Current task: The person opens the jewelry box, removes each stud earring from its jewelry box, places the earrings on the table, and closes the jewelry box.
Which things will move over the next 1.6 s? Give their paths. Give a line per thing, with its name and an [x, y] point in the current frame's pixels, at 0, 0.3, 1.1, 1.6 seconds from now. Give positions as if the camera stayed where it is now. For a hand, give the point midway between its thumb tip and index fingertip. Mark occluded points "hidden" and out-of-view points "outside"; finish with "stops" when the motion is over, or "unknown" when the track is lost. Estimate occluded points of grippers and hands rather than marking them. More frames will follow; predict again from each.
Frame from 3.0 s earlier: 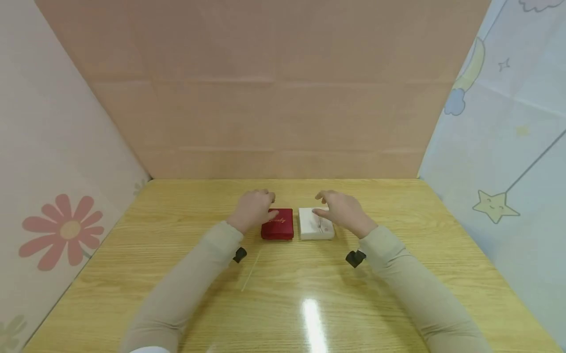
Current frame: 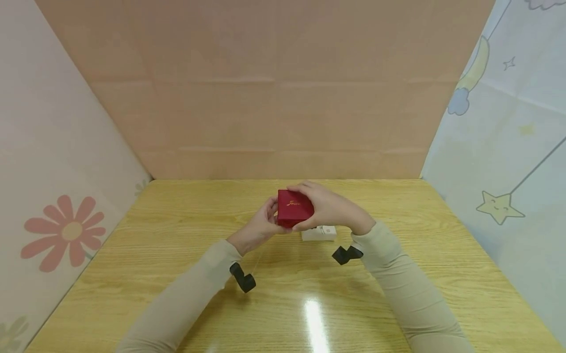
red jewelry box base with black insert: [290, 226] [289, 226] [295, 222] [293, 209]
red jewelry box lid with gold lettering: [295, 206] [296, 207] [299, 201] [340, 174]
right hand: [295, 209] [295, 210] [299, 200] [340, 172]

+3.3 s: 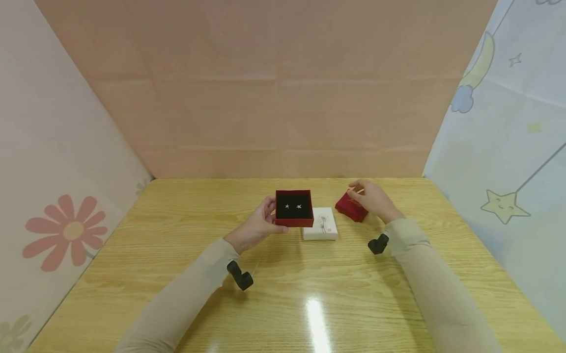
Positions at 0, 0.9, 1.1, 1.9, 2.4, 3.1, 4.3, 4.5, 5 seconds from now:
red jewelry box base with black insert: [294, 209] [277, 237] [276, 238] [274, 238] [272, 240] stops
small silver stud earring: [299, 207] [282, 236] [280, 238] [278, 238] stops
small silver stud earring: [287, 206] [272, 234] [271, 234] [268, 236] stops
left hand: [290, 215] [271, 239] [271, 241] [269, 237] [267, 243] stops
right hand: [354, 190] [351, 193] [353, 195] [353, 196] [352, 198] [307, 207] [277, 244] stops

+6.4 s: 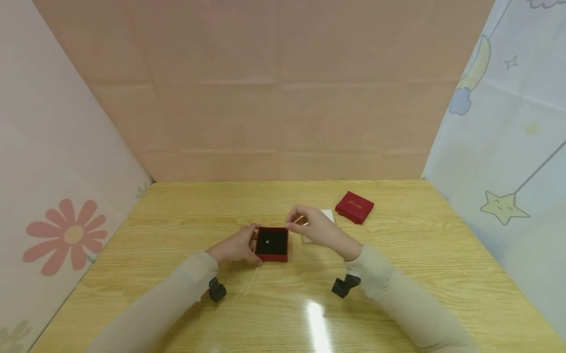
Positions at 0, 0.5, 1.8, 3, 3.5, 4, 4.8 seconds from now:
small silver stud earring: [287, 225] [294, 252] [292, 260] stops
right hand: [290, 229] [298, 255] [297, 263] [278, 234] [269, 241] [269, 246] [270, 247]

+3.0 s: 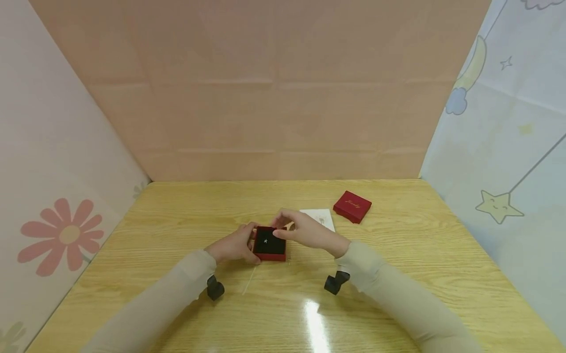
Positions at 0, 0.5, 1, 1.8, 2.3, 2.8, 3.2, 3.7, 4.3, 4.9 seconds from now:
small silver stud earring: [265, 241] [266, 241] [266, 242] [266, 242] [272, 225] [290, 238] [293, 258] stops
right hand: [276, 233] [267, 240] [267, 245] [268, 247] [275, 227] [294, 239] [299, 263] stops

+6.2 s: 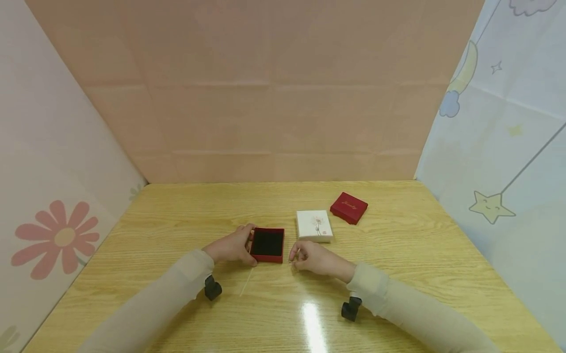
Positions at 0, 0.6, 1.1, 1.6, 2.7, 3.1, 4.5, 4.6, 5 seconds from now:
red jewelry box base with black insert: [267, 245] [267, 245] [267, 245] [267, 243] [279, 203] [281, 208] stops
left hand: [261, 249] [263, 249] [262, 248] [261, 244] [271, 204] [273, 210] stops
right hand: [296, 266] [309, 222] [316, 215] [322, 220] [322, 221] [322, 221] [343, 194] [346, 198] [345, 206]

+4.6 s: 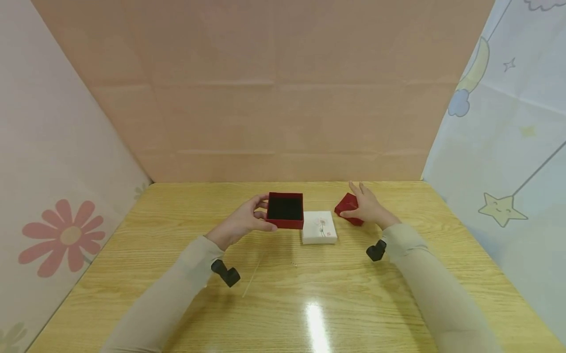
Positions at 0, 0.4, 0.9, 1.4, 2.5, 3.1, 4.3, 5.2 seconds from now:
red jewelry box base with black insert: [285, 211] [286, 211] [286, 210] [290, 211] [285, 224] [283, 226] hidden hidden
red jewelry box lid with gold lettering: [351, 208] [349, 207] [344, 200] [308, 179] [291, 208] [288, 210] [281, 200] [272, 221]
left hand: [277, 211] [278, 211] [279, 211] [283, 211] [284, 213] [284, 215] [272, 203] [265, 222]
right hand: [351, 198] [350, 207] [345, 196] [307, 178] [286, 210] [284, 214] [283, 205] [273, 223]

